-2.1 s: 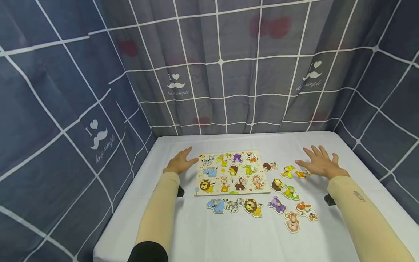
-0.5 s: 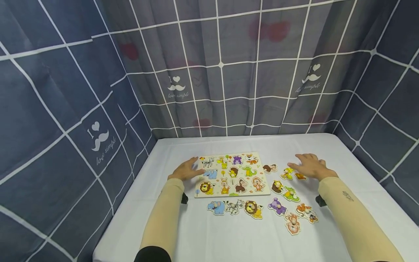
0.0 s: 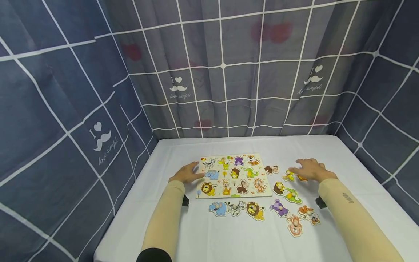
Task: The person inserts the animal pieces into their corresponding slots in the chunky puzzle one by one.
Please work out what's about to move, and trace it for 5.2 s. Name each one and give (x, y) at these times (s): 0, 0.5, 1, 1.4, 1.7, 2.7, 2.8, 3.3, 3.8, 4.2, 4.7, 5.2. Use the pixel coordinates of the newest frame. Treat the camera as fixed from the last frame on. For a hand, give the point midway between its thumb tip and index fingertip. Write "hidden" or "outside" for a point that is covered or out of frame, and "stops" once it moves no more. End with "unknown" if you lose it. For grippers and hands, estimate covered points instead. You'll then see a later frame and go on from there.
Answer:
right hand: (294, 166) (293, 167) (291, 165) (287, 166) (286, 167) (279, 171) (278, 171) (276, 170) (273, 170) stops

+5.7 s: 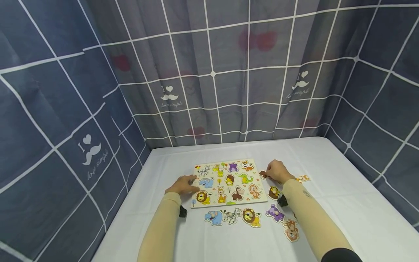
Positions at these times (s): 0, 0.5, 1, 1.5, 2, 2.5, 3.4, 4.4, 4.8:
brown monkey puzzle piece: (264, 174) (265, 174) (265, 175) (262, 178) (260, 181) (257, 182) (253, 185) (248, 190) (245, 192)
right hand: (267, 176) (269, 175) (268, 176) (265, 178) (262, 180) (259, 182) (254, 184) (248, 189) (246, 191)

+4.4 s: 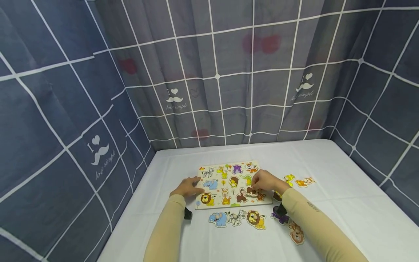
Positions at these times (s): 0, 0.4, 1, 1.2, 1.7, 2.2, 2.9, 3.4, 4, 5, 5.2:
brown monkey puzzle piece: (252, 191) (249, 193) (245, 195) (244, 195) (243, 197) (242, 198) (242, 198) (242, 198) (242, 196) hidden hidden
right hand: (253, 191) (250, 192) (246, 195) (245, 195) (243, 196) (241, 198) (241, 197) (242, 197) (246, 197) (234, 207) (233, 212)

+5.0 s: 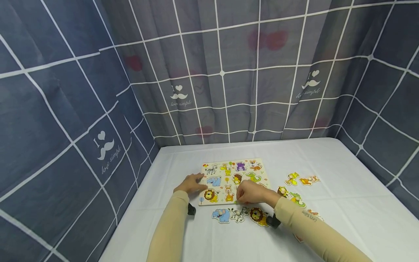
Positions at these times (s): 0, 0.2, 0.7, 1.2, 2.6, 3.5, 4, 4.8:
black and white zebra puzzle piece: (239, 215) (239, 215) (239, 215) (237, 215) (236, 215) (234, 207) (230, 202) (228, 193)
right hand: (237, 204) (236, 209) (235, 216) (236, 218) (235, 217) (233, 208) (230, 203) (227, 192)

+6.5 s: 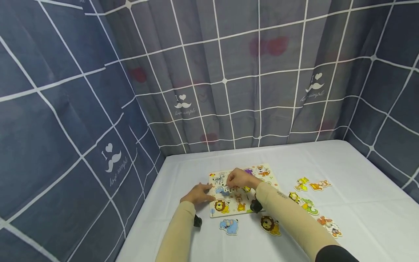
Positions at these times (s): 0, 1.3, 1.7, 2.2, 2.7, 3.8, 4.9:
black and white zebra puzzle piece: (227, 188) (220, 182) (219, 181) stops
right hand: (227, 188) (220, 183) (220, 181) (218, 180) (217, 180) (216, 181) (219, 178)

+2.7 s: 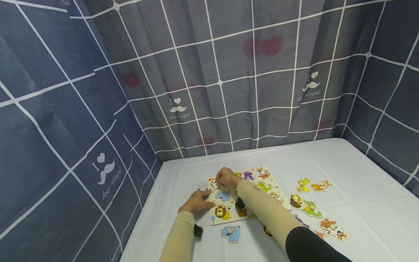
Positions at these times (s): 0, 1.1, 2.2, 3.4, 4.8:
right hand: (216, 185) (215, 186) (218, 183) (235, 187) (268, 226)

